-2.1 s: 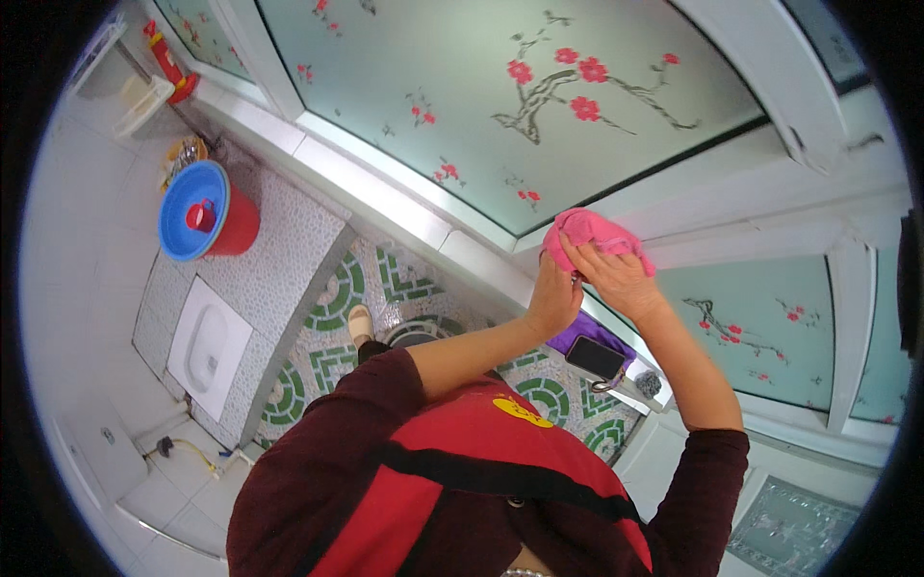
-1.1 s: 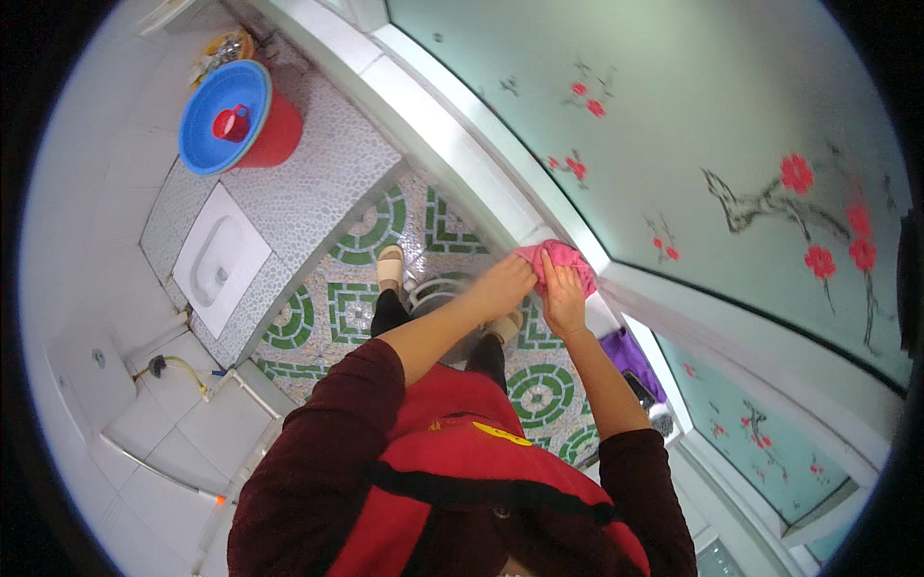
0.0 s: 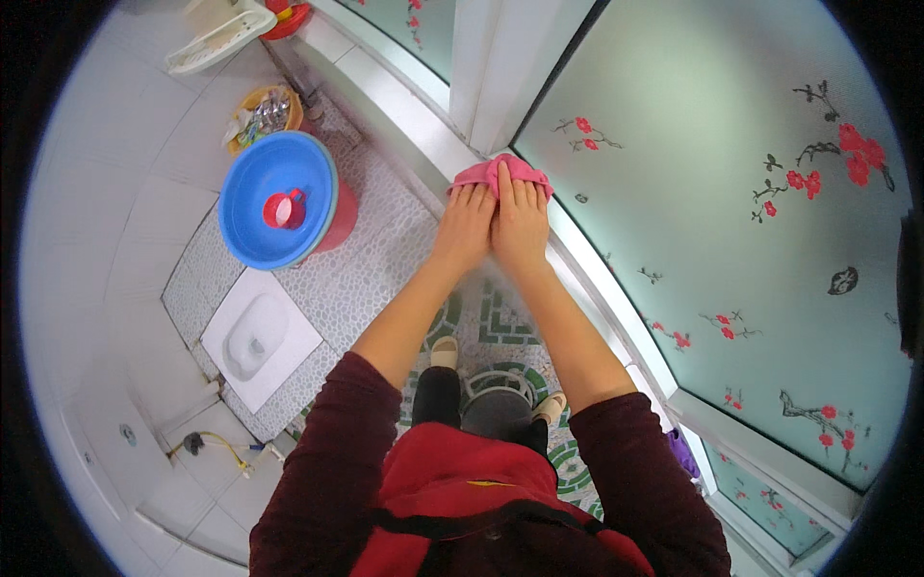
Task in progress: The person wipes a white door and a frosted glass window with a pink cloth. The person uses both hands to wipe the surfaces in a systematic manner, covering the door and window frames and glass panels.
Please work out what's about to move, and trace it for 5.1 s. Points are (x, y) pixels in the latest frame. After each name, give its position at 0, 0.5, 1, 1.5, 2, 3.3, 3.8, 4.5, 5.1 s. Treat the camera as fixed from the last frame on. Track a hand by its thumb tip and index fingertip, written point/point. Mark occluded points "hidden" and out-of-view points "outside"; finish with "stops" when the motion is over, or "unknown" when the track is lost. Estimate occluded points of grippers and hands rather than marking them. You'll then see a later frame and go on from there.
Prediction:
pink cleaning cloth: (501, 175) (558, 242) (640, 360) (631, 391) (625, 399) (649, 408) (646, 377) (741, 388) hidden
left hand: (488, 218)/(492, 187) (546, 277)/(548, 249) (618, 386)/(625, 365) (607, 390)/(616, 376) (654, 406)/(654, 400) (662, 419)/(662, 386) (731, 383)/(728, 390) (733, 332)/(743, 309) unknown
right hand: (498, 203)/(508, 161) (555, 277)/(566, 238) (630, 383)/(652, 357) (647, 399)/(654, 377) (641, 392)/(641, 375) (700, 414)/(697, 389) (638, 367)/(658, 324) (743, 432)/(747, 421) unknown

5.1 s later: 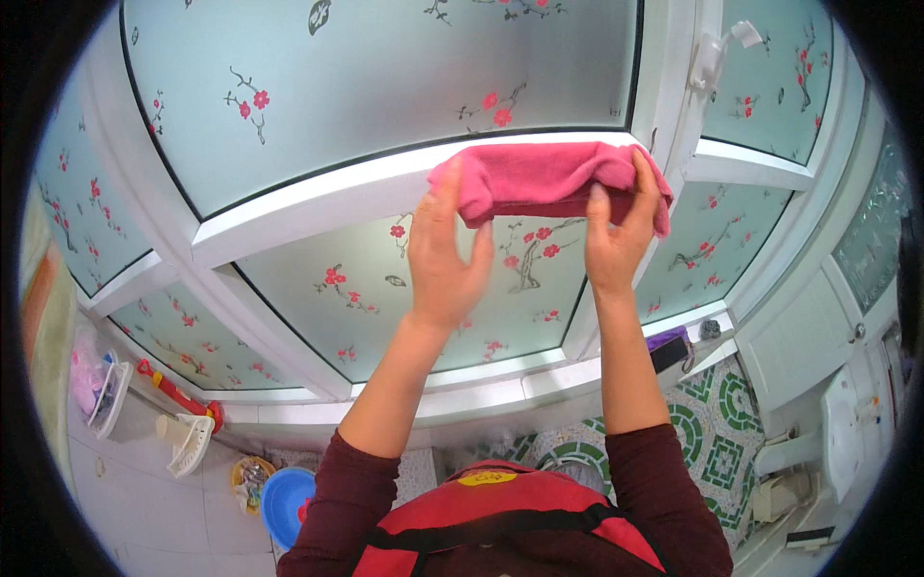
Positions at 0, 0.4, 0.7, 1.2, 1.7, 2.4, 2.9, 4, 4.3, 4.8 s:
pink cleaning cloth: (549, 179) (521, 157) (520, 166) (562, 158) (390, 187) (262, 220) (422, 180) (623, 147) (631, 94) outside
left hand: (483, 224)/(454, 165) (490, 202)/(496, 150) (476, 225)/(471, 171) (566, 212)/(563, 157) (354, 223)/(348, 182) (239, 252)/(214, 221) (366, 213)/(359, 169) (597, 165)/(618, 120) (595, 154)/(617, 121) (597, 2)/outside
right hand: (598, 188)/(638, 152) (511, 177)/(531, 125) (521, 192)/(538, 127) (574, 183)/(603, 125) (402, 218)/(380, 156) (261, 251)/(227, 220) (418, 201)/(384, 175) (619, 166)/(645, 126) (628, 115)/(641, 67) outside

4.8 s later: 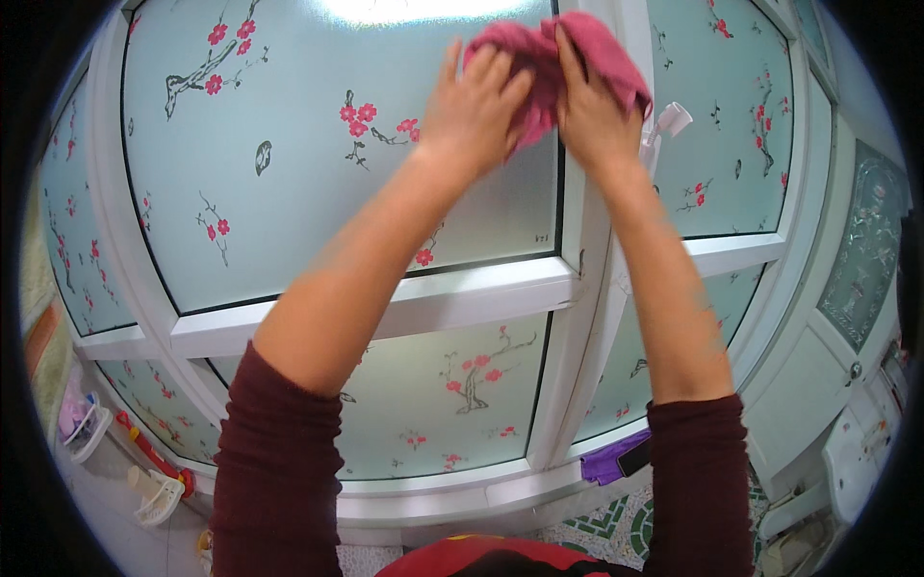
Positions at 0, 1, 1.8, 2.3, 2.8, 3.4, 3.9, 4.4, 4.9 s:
pink cleaning cloth: (552, 69) (482, 47) (425, 230) (387, 56) (420, 34) outside outside (346, 184) (255, 104)
left hand: (519, 121)/(525, 71) (434, 88)/(439, 39) (384, 241)/(386, 217) (337, 68)/(339, 48) (393, 49)/(387, 11) outside outside (316, 224)/(318, 189) (235, 133)/(235, 99)
right hand: (566, 89)/(565, 38) (474, 74)/(488, 24) (460, 236)/(455, 179) (421, 44)/outside (469, 28)/outside outside outside (388, 216)/(384, 174) (298, 101)/(293, 63)

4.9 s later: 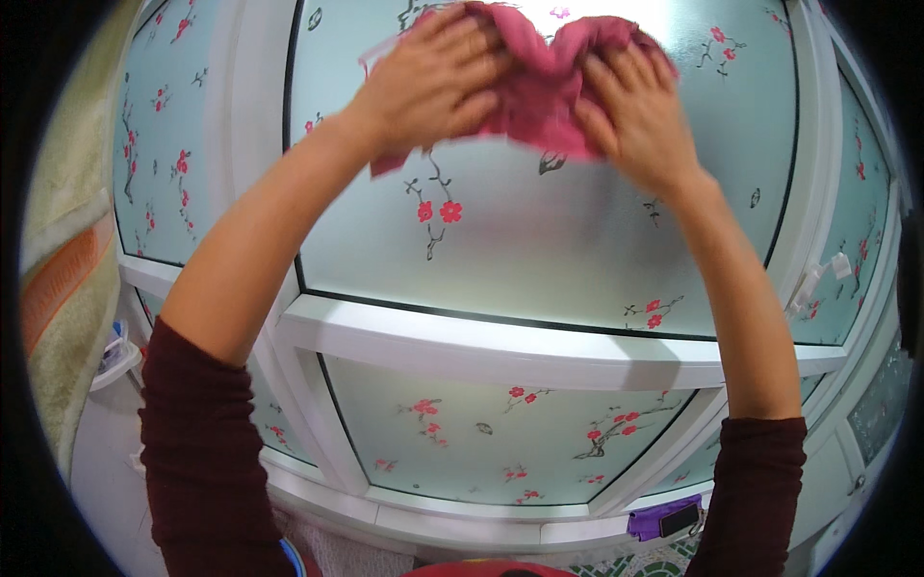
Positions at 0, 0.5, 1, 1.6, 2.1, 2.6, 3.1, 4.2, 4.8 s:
pink cleaning cloth: (531, 79) (451, 75) (421, 256) (395, 9) outside (739, 34) outside (389, 27) (367, 199)
left hand: (495, 100)/(508, 59) (425, 82)/(420, 34) (383, 295)/(399, 258) (387, 26)/outside outside (741, 44)/(740, 11) outside outside (358, 220)/(353, 169)
right hand: (583, 106)/(588, 60) (494, 93)/(508, 42) (471, 291)/(448, 251) (416, 33)/outside (618, 12)/outside (749, 52)/(767, 33) outside outside (395, 232)/(394, 184)

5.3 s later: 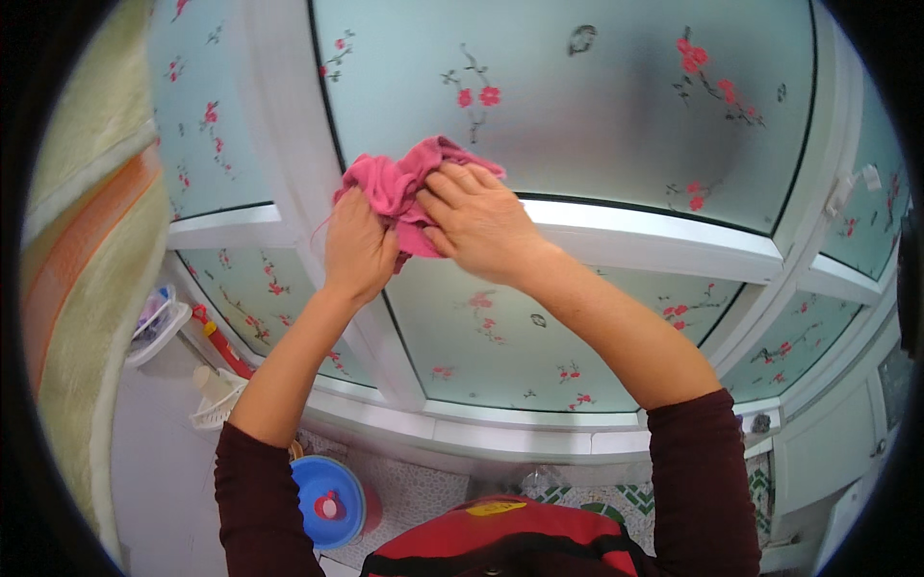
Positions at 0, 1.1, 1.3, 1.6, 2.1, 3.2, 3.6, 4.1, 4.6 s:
pink cleaning cloth: (409, 189) (714, 242) (686, 235) (603, 222) (595, 252) (475, 271) (429, 276) (410, 260) (470, 335)
left hand: (393, 225)/(394, 185) (717, 279)/(725, 248) (678, 276)/(689, 247) (593, 253)/(591, 219) (586, 287)/(584, 247) (489, 296)/(478, 265) (440, 283)/(429, 265) (430, 273)/(421, 253) (490, 341)/(475, 323)
right hand: (430, 229)/(425, 196) (724, 275)/(741, 240) (701, 273)/(718, 237) (626, 259)/(633, 223) (632, 275)/(627, 249) (513, 296)/(503, 279) (473, 298)/(451, 278) (451, 285)/(431, 265) (509, 338)/(484, 328)

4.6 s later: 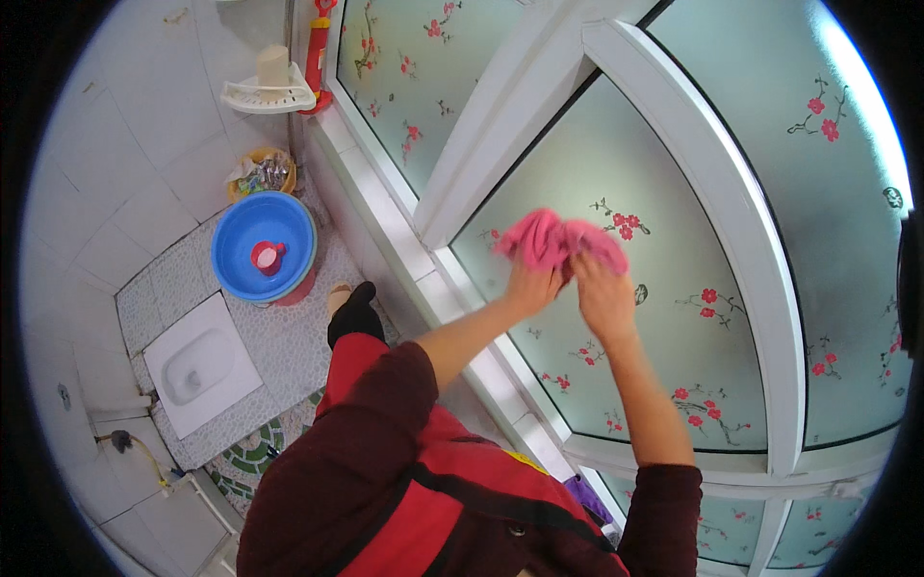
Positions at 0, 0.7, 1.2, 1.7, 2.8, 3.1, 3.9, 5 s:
pink cleaning cloth: (559, 241) (483, 241) (506, 294) (591, 227) (707, 389) (700, 406) (677, 410) (600, 411)
left hand: (565, 263)/(571, 237) (499, 256)/(495, 242) (512, 296)/(516, 289) (594, 253)/(597, 229) (674, 401)/(693, 393) (672, 415)/(692, 413) (648, 413)/(658, 418) (578, 414)/(581, 411)
right hand: (586, 279)/(579, 249) (504, 273)/(494, 245) (520, 318)/(511, 295) (612, 280)/(619, 251) (703, 419)/(723, 416) (698, 433)/(717, 431) (676, 429)/(690, 430) (602, 432)/(612, 432)

